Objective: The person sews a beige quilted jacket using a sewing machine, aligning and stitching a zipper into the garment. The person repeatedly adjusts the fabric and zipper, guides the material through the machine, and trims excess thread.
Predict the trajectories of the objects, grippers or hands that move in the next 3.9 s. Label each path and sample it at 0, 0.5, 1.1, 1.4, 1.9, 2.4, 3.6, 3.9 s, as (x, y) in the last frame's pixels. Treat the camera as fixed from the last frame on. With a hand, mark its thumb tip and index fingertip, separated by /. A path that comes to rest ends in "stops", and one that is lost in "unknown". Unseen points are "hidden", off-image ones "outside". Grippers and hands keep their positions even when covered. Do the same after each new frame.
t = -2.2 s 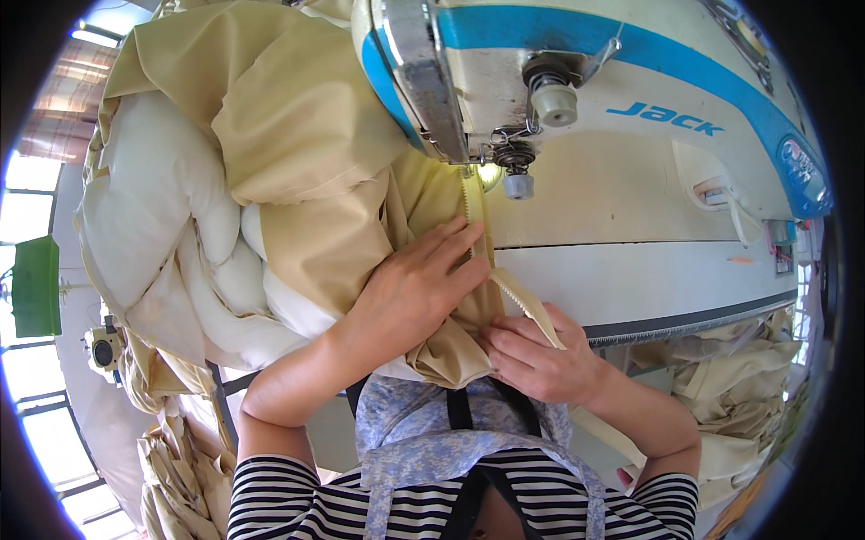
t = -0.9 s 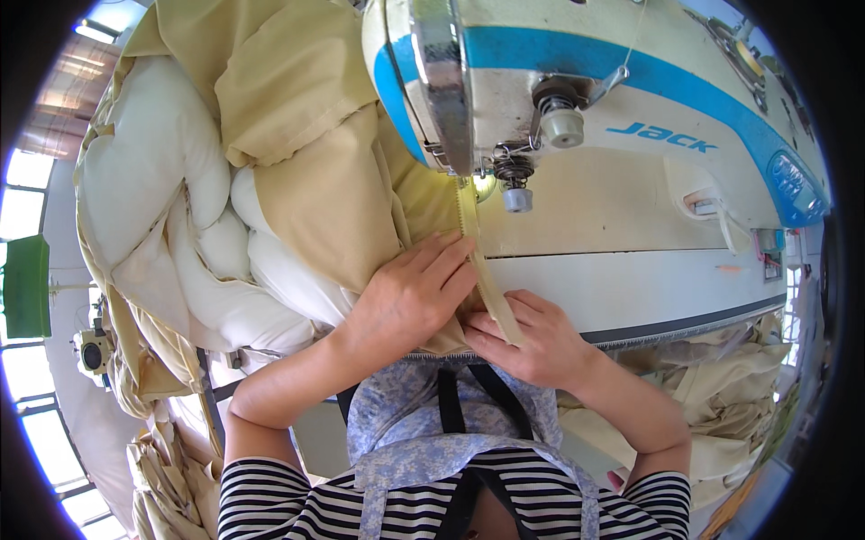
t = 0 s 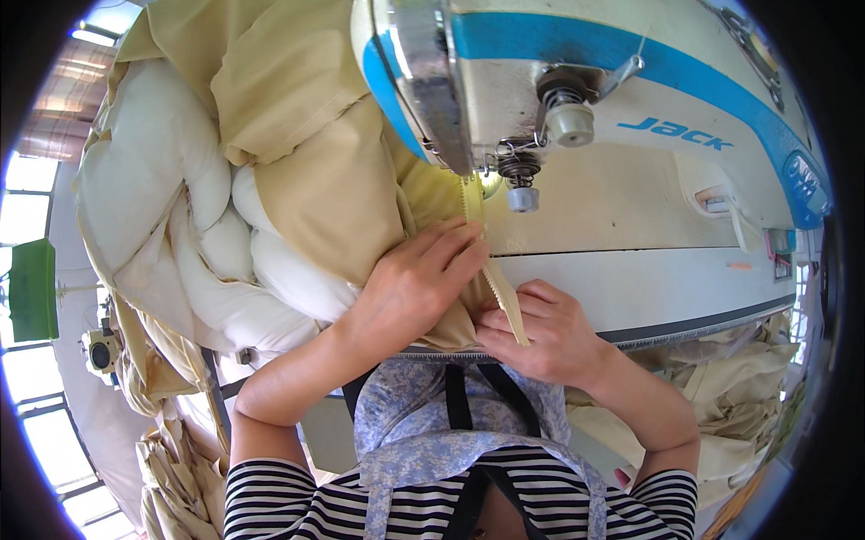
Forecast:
beige quilted jacket with white padding: (284, 182) (242, 168) (252, 277) (241, 279) (270, 264) (268, 259) (271, 248) (271, 257)
beige zipper strip: (488, 263) (483, 225) (483, 225) (483, 225) (483, 225) (478, 219) (478, 208) (482, 222)
left hand: (453, 278)/(476, 245) (391, 187)/(411, 166) (378, 421)/(372, 413) (410, 296)/(417, 273) (410, 294)/(426, 271) (459, 265)/(482, 244) (462, 235)/(480, 213) (456, 270)/(468, 249)
right hand: (485, 339)/(483, 332) (466, 291)/(468, 275) (449, 350)/(443, 325) (443, 311)/(450, 263) (512, 372)/(480, 362) (508, 326)/(488, 302) (503, 301)/(488, 278) (506, 269)/(506, 231)

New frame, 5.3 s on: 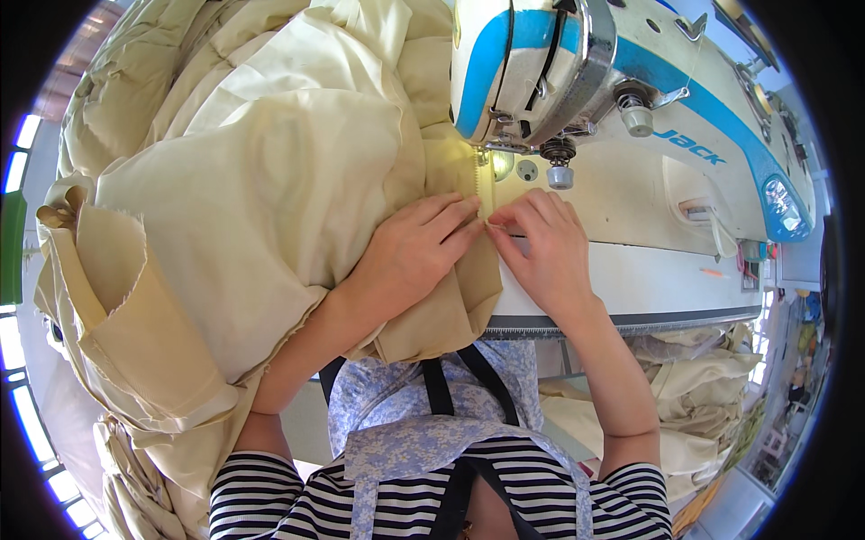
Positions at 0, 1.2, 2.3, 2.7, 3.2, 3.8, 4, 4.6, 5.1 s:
beige quilted jacket with white padding: (270, 216) (270, 216) (280, 196) (270, 196) (260, 205) (261, 205) (258, 207) (263, 202) (263, 202)
beige zipper strip: (485, 196) (484, 193) (531, 194) (519, 185) (497, 184) (487, 184) stops
left hand: (450, 246)/(477, 219) (450, 249)/(477, 221) (459, 234)/(474, 220) (462, 235)/(475, 220) (460, 221)/(469, 204) (453, 230)/(479, 208) stops
right hand: (492, 235)/(502, 222) (494, 239)/(499, 230) (483, 286)/(481, 240) (485, 284)/(481, 240) (492, 230)/(499, 215) (495, 210)/(502, 203) (498, 213)/(504, 205) (495, 194)/(502, 197) (525, 221)/(498, 201)

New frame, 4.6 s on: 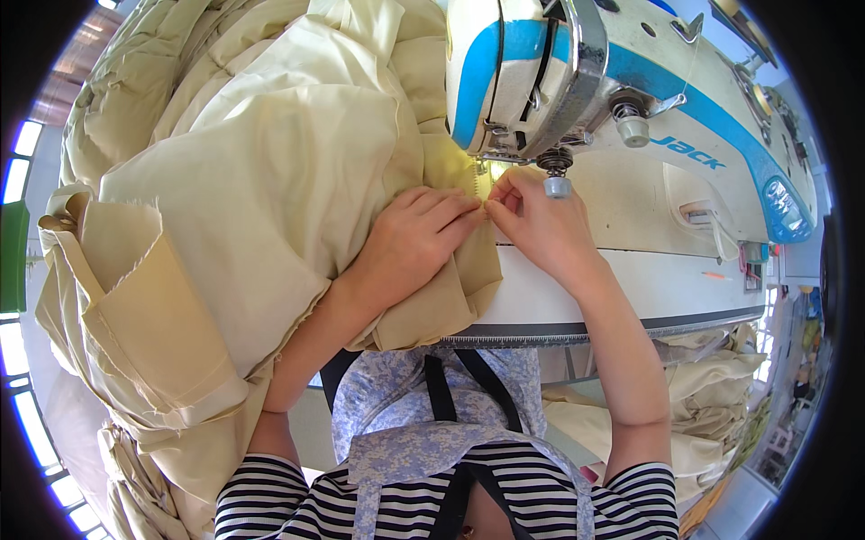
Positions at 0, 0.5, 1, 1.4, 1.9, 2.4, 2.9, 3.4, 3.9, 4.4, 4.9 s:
beige quilted jacket with white padding: (264, 213) (263, 213) (267, 202) (268, 195) (261, 209) (261, 211) (226, 209) (150, 240) (243, 267) (195, 320) (204, 332)
left hand: (454, 235)/(476, 212) (456, 239)/(481, 213) (460, 214)/(478, 193) (463, 201)/(477, 180) (468, 196)/(481, 184) (468, 202)/(488, 188) (319, 257)/(322, 211) unknown
right hand: (494, 202)/(501, 204) (524, 228)/(497, 209) (515, 201)/(496, 191) (524, 191)/(501, 179) (521, 185)/(498, 167) (524, 187)/(503, 169) (519, 231)/(499, 196) (282, 279)/(276, 267) (471, 362)/(500, 350) (306, 168)/(312, 158) (290, 220)/(306, 206)

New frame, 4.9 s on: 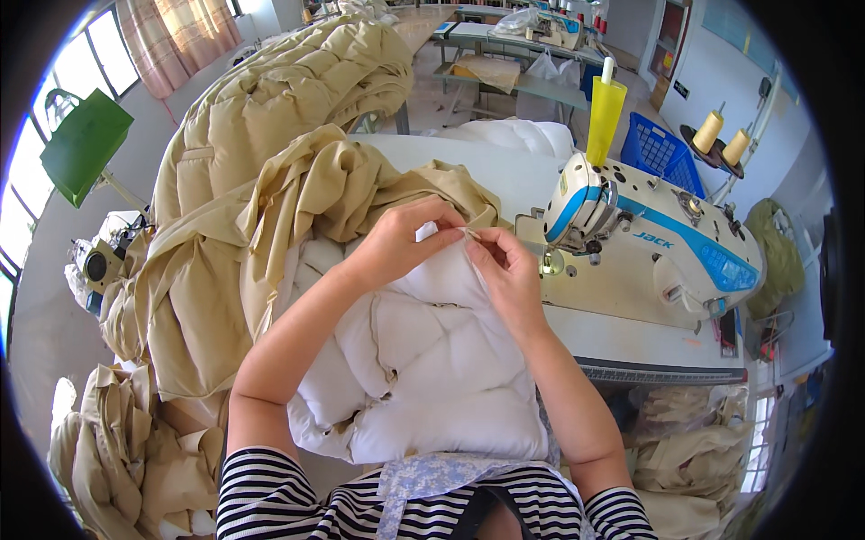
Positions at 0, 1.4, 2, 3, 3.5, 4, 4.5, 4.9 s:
beige quilted jacket with white padding: (351, 304) (308, 294) (421, 301) (420, 317) (424, 312) (425, 298) (417, 298) (412, 302)
left hand: (455, 236)/(456, 225) (185, 40)/(192, 35) (508, 194)/(507, 193) (538, 302)/(532, 302) (528, 318)/(544, 299) (526, 291)/(543, 275) stops
right hand: (468, 247)/(467, 246) (457, 404)/(472, 400) (567, 357)/(573, 350) (547, 306)/(552, 304) (544, 289)/(547, 293) (548, 267)/(555, 277) stops

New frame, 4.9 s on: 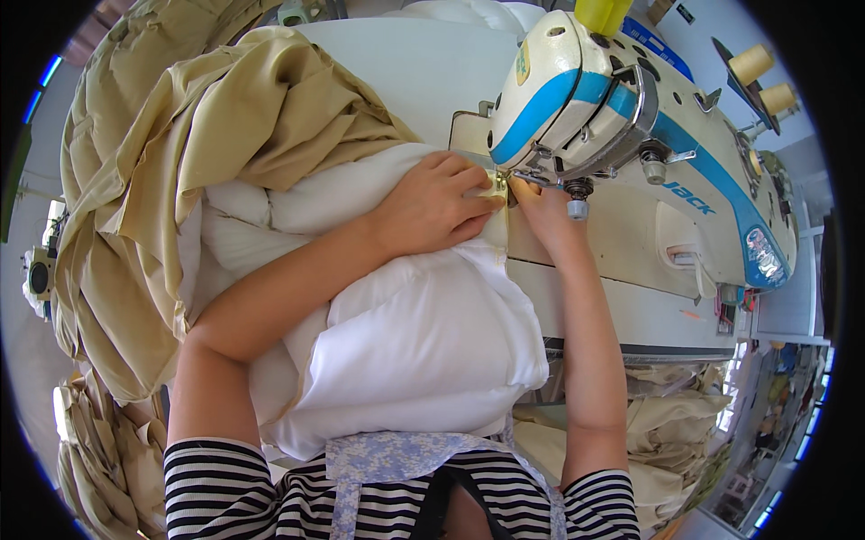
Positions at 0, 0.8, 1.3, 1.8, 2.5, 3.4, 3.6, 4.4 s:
beige quilted jacket with white padding: (318, 243) (308, 260) (264, 210) (284, 209) (307, 211) (322, 213) (325, 213) (322, 188)
left hand: (475, 217)/(499, 202) (156, 352)/(155, 353) unknown
right hand: (509, 183)/(520, 188) (487, 378)/(478, 368) (396, 391)/(390, 369) (375, 390)/(366, 367) (458, 346)/(465, 327) (469, 297)/(466, 277) (472, 303)/(468, 286) (476, 312)/(472, 287)

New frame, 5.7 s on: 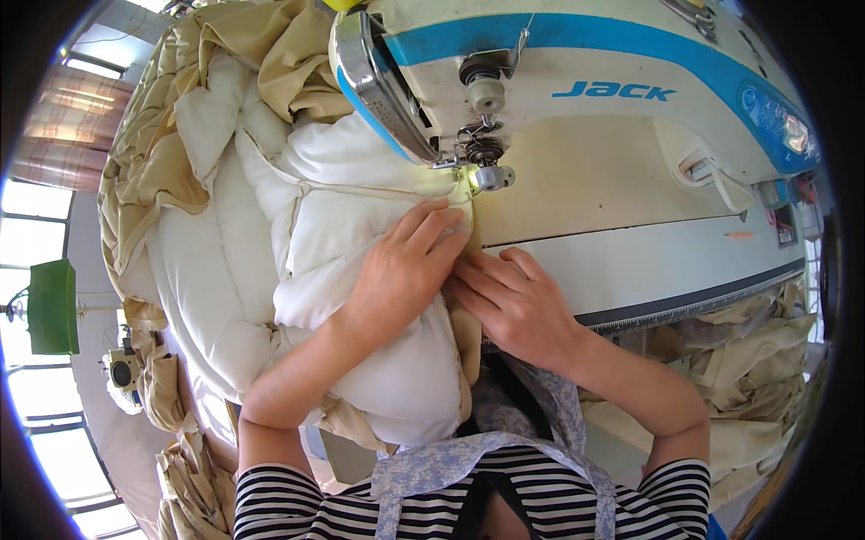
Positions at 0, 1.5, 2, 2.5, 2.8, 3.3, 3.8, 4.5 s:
beige quilted jacket with white padding: (297, 229) (291, 224) (289, 241) (288, 252) (294, 252) (291, 248) (282, 238) (270, 267)
left hand: (442, 260)/(456, 238) (452, 231)/(459, 220) (427, 303)/(419, 296) (440, 309)/(446, 287) (467, 303)/(472, 292) (467, 282)/(473, 265) (426, 230)/(435, 207) (418, 337)/(398, 326)
right hand: (476, 307)/(462, 281) (476, 286)/(462, 257) (465, 369)/(447, 352) (465, 392)/(456, 385) (474, 401)/(472, 395) (469, 384)/(467, 376) (459, 385)/(437, 365) (427, 453)/(421, 433)

